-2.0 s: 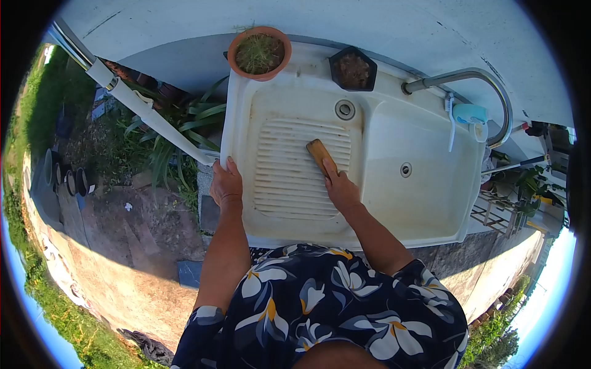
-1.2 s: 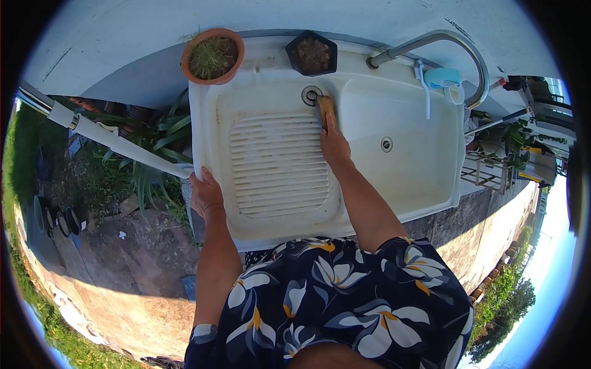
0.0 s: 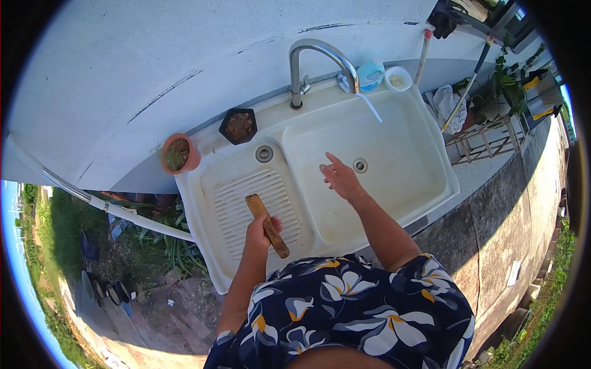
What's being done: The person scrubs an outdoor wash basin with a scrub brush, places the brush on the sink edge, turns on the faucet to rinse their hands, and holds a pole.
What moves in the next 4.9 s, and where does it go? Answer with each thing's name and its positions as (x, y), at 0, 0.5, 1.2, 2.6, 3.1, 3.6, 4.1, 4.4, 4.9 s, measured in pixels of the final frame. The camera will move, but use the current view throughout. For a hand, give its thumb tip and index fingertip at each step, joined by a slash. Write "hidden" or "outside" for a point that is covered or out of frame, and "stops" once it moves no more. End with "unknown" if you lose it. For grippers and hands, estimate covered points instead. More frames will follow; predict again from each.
wooden scrub brush: (267, 225) (259, 233) (249, 242) (230, 150) (229, 155) (229, 157) (235, 164) (229, 190) (231, 204)
curved chrome faucet spout: (312, 44) (309, 44) (271, 48) (260, 53) stops
right hand: (322, 168)/(328, 156) (343, 71)/(346, 63) (232, 81)/(240, 87) (309, 78)/(311, 84) (305, 79)/(306, 86) (308, 81)/(307, 84) (311, 88)/(311, 92) (267, 112)/(260, 119) (257, 119)/(247, 132)

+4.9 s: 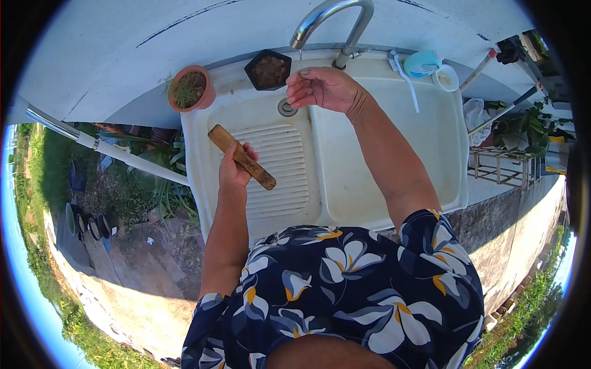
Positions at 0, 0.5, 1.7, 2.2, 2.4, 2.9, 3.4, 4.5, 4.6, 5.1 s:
wooden scrub brush: (242, 157) (251, 160) (254, 153) (251, 150) (251, 151) (253, 156) (261, 158) (212, 201) (211, 201) (223, 199)
left hand: (233, 142)/(238, 143) (244, 147)/(249, 146) (250, 140)/(254, 140) (246, 137)/(250, 137) (245, 137)/(249, 137) (247, 143)/(252, 144) (261, 146)/(263, 147) (213, 193)/(215, 191) (212, 193)/(215, 191) (222, 189)/(225, 188)
right hand: (308, 71)/(290, 83) (327, 46)/(313, 52) (365, 53)/(361, 55) (365, 53)/(360, 54) (365, 51)/(360, 52) (359, 38)/(373, 46) (319, 124)/(320, 108) (288, 128)/(302, 114) (291, 146)/(304, 132) (283, 123)/(294, 107)

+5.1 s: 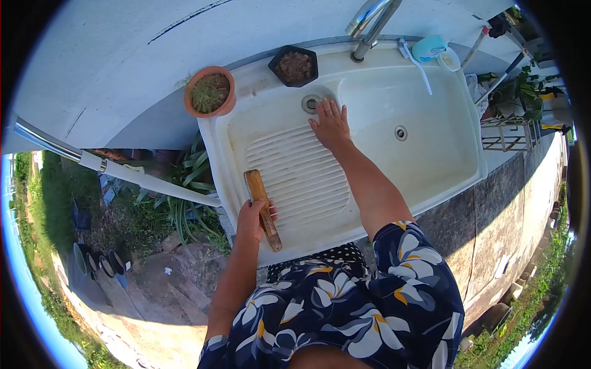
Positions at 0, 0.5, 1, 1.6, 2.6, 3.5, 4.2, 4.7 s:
right hand: (313, 120)/(321, 103) (259, 167)/(250, 152) (249, 153)/(241, 138) (237, 151)/(231, 135) (300, 124)/(302, 107) (320, 121)/(329, 106) (282, 150)/(274, 134) (303, 165)/(295, 151)

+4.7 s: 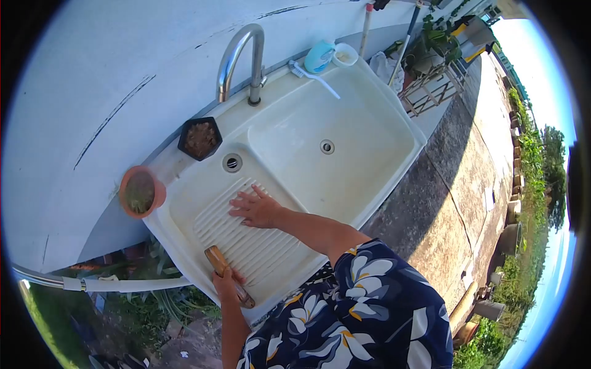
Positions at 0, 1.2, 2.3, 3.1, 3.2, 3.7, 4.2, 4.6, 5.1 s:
wooden scrub brush: (228, 274) (235, 235) (247, 208) (236, 267) (245, 273) (239, 264) (220, 258) (190, 251) (233, 289)
left hand: (228, 267)/(226, 267) (226, 244)/(226, 237) (218, 282)/(197, 273) (210, 286)/(191, 277) (208, 287)/(187, 280) (208, 286)/(186, 281) (209, 290)/(190, 290) (225, 303)/(216, 303) (221, 313)/(209, 312)
right hand: (244, 223)/(233, 212) (256, 255)/(246, 231) (262, 228)/(258, 209) (262, 277)/(248, 263) (271, 283)/(256, 270) (262, 278)/(251, 262) (241, 267)/(231, 252) (212, 266)/(201, 247) (261, 292)/(242, 282)

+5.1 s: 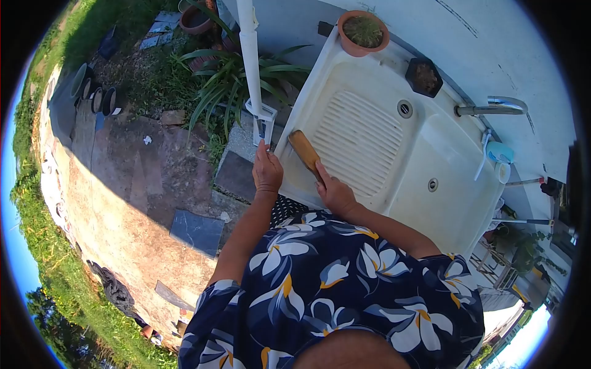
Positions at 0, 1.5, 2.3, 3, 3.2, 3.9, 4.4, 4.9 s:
wooden scrub brush: (307, 155) (386, 126) (369, 178) (325, 190) (339, 193) (359, 180) (362, 179) (405, 185)
white and chrome mop pole: (249, 46) (249, 46) (249, 46) (249, 46) (249, 46) (247, 30) (234, 27) (129, 182)
left hand: (269, 153)/(262, 141) (270, 152)/(259, 140) (266, 149)/(258, 139) (269, 150)/(263, 141) (273, 150)/(268, 143) (247, 35)/(213, 29) (249, 37)/(241, 33) (133, 150)/(128, 150)
right hand: (318, 185)/(320, 161) (381, 148)/(392, 134) (371, 203)/(377, 184) (345, 209)/(338, 190) (358, 213)/(352, 195) (352, 204)/(369, 189) (349, 204)/(368, 190) (387, 203)/(397, 196)

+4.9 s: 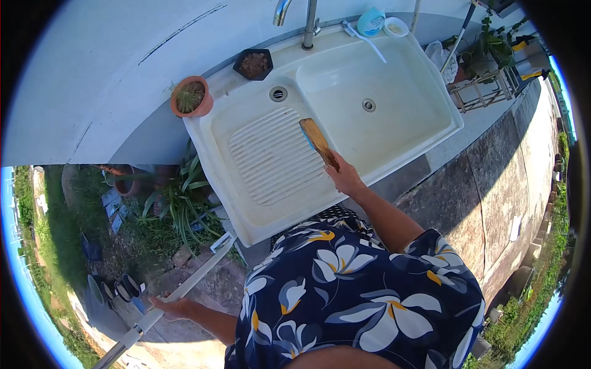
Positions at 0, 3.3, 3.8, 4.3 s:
wooden scrub brush: (319, 143) (317, 47) stops
white and chrome mop pole: (159, 312) hidden (241, 362) outside

